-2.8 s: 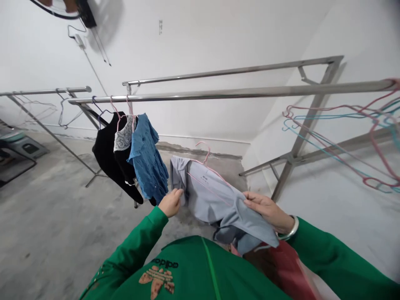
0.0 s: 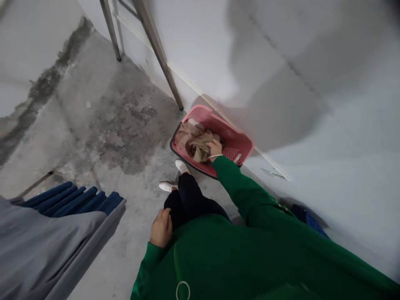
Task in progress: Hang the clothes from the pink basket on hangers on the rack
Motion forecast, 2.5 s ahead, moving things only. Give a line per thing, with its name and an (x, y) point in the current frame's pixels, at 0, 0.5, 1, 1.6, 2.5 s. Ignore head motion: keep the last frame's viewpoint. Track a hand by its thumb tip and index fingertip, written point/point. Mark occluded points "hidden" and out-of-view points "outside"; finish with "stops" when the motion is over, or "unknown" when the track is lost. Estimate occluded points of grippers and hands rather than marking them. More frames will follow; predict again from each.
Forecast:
khaki garment: (201, 147) (142, 253) hidden hidden outside
right hand: (202, 141)/(200, 140) outside unknown

